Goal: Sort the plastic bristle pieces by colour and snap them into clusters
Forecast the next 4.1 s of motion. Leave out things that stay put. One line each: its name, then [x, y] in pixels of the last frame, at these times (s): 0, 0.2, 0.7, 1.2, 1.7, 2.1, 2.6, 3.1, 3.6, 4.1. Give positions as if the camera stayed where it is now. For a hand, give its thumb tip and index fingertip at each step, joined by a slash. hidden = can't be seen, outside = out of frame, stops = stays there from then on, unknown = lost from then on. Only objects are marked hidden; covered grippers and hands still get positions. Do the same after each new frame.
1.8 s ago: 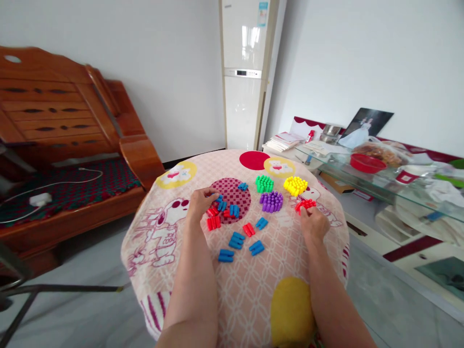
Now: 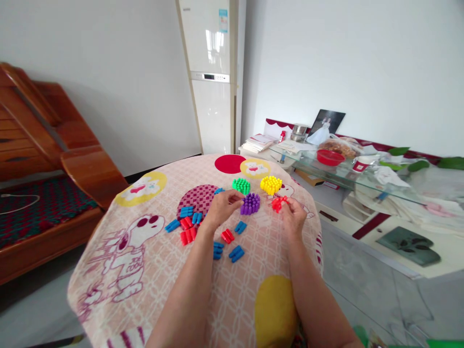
red bristle piece: [188, 236] [188, 236] [188, 236] [188, 236] [186, 239] [204, 225] [279, 191] [278, 201] hidden hidden
left hand: [243, 203]/[244, 201] [216, 198]/[216, 195] [182, 206]/[181, 202] [185, 223]/[187, 220] [171, 208]/[173, 209] stops
right hand: [283, 204]/[281, 201] [292, 205]/[291, 201] [291, 210]/[290, 204] [291, 207]/[291, 201] [190, 242]/[190, 240] [207, 224]/[205, 225] [282, 189]/[275, 190] [281, 194]/[274, 198] [209, 228]/[208, 230] [211, 229]/[207, 230]

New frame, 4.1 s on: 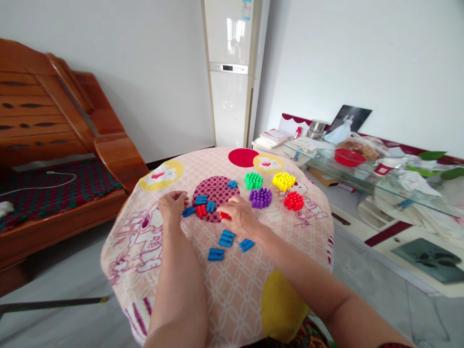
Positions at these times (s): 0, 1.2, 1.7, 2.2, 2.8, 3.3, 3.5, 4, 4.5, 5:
red bristle piece: [225, 216] [288, 194] hidden hidden hidden hidden hidden hidden hidden hidden
red bristle piece: [202, 211] [202, 211] [202, 211] [238, 201] [281, 190] hidden hidden hidden hidden hidden
red bristle piece: [239, 227] [239, 227] [239, 227] [239, 227] [239, 227] [239, 227] [239, 227] [239, 227] [240, 224] [309, 200]
right hand: [223, 218]/[220, 218] [284, 194]/[284, 194] [251, 197]/[248, 196] [199, 212]/[199, 214] [284, 188]/[278, 183] [304, 190]/[299, 189] [304, 190]/[298, 189] [253, 216]/[250, 217] [244, 225]/[237, 220] [313, 196]/[307, 195]

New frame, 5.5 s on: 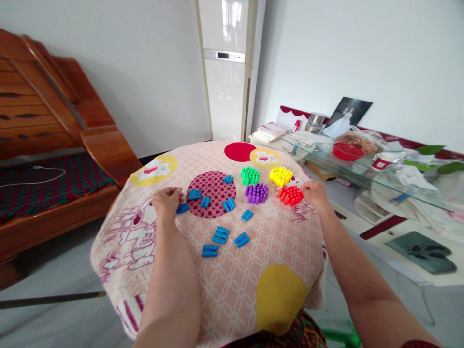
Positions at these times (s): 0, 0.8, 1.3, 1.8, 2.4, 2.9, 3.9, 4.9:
blue bristle piece: [228, 179] [228, 179] [235, 192] [232, 210] [267, 207] [271, 207] [272, 206] hidden
blue bristle piece: [229, 205] [229, 205] [229, 205] [229, 205] [229, 205] [229, 217] [265, 207] [270, 212]
left hand: [181, 191]/[181, 190] [221, 183]/[221, 176] [233, 197]/[238, 193] [232, 217]/[236, 212] [233, 211]/[235, 208] [225, 220]/[228, 212] [264, 215]/[268, 207] [261, 215]/[265, 202]
right hand: [305, 189]/[299, 190] [276, 213]/[273, 215] [274, 213]/[269, 213] [253, 219]/[245, 210] [272, 210]/[268, 205] [274, 211]/[272, 207] [278, 208]/[273, 205] [282, 206]/[282, 216]

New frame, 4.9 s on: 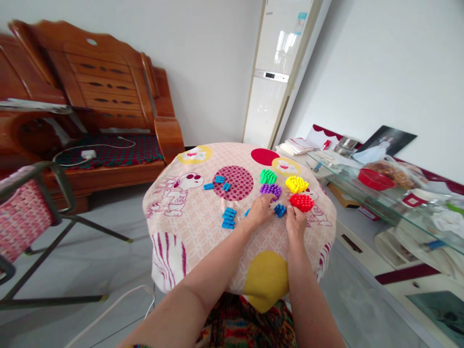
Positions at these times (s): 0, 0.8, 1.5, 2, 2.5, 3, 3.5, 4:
double blue bristle piece: [229, 215] [238, 204] [272, 206] [272, 207] [272, 207] [272, 207] hidden hidden
blue bristle piece: [219, 180] [219, 180] [219, 180] [219, 180] [225, 179] [230, 178] [277, 215] [276, 214]
left hand: [269, 209]/[275, 200] [236, 202]/[238, 199] [267, 209]/[270, 203] [260, 203]/[266, 195] [222, 181]/[226, 178] [232, 182]/[231, 174] [276, 223]/[281, 211] [269, 221]/[278, 208]

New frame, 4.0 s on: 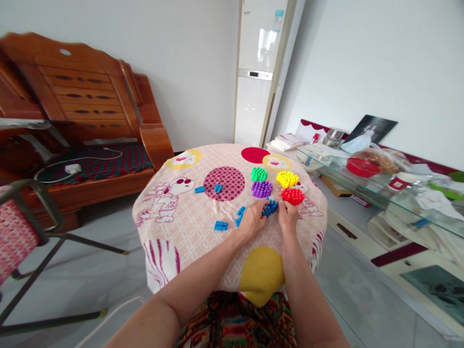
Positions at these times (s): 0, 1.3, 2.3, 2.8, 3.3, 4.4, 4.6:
blue bristle piece: [241, 211] [253, 205] [262, 206] hidden hidden hidden hidden
blue bristle piece: [239, 221] [239, 221] [239, 221] [239, 221] [258, 212] hidden hidden
left hand: [262, 218]/[270, 204] [248, 208]/[254, 202] [256, 211]/[262, 204] [238, 212]/[240, 211] [254, 215]/[261, 213] [232, 211]/[237, 209] [217, 227]/[223, 222]

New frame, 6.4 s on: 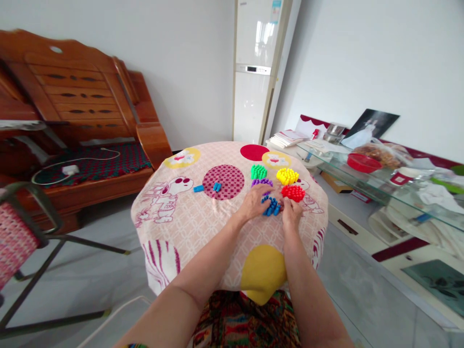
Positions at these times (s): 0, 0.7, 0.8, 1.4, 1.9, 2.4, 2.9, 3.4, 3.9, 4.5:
blue bristle piece: [198, 189] [210, 190] [212, 189] [278, 208] [276, 211] hidden hidden hidden hidden hidden
blue bristle piece: [217, 187] [217, 187] [217, 187] [217, 187] [217, 187] [217, 187] [217, 187] [233, 192] [258, 204] [260, 204]
left hand: [267, 200]/[275, 191] [205, 190]/[207, 188] [207, 189]/[209, 185] [274, 216]/[278, 217] [271, 217]/[277, 204] [271, 211]/[270, 195] [216, 189]/[216, 183] [229, 196]/[233, 189] [254, 202]/[258, 200] [258, 197]/[261, 197]

